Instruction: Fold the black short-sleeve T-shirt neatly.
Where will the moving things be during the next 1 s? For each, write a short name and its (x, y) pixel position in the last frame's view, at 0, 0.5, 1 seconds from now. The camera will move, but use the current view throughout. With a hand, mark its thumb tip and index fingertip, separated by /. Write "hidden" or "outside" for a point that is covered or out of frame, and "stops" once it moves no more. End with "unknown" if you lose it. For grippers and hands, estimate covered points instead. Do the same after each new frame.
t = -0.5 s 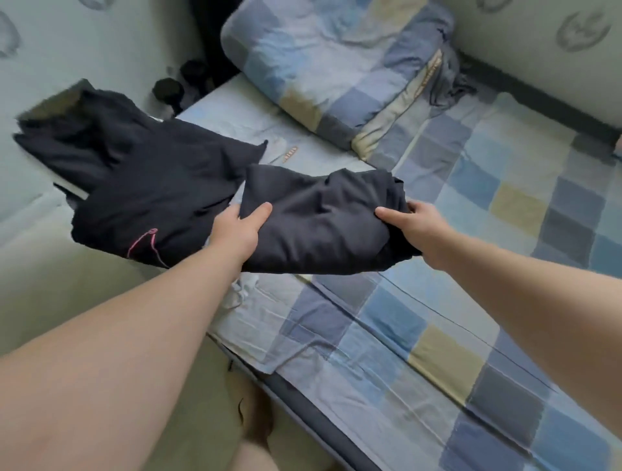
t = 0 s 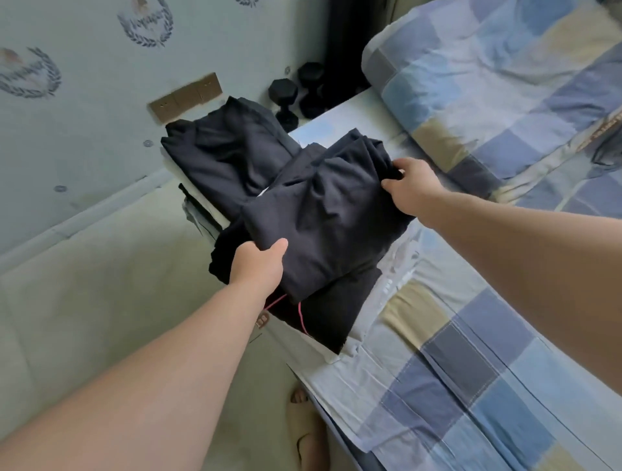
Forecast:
folded black T-shirt: (324, 214) (313, 219) (306, 226)
left hand: (281, 236)/(274, 248) (301, 229)/(298, 199) (302, 241)/(289, 214)
right hand: (382, 179)/(384, 166) (323, 214)/(326, 189) (313, 225)/(320, 201)

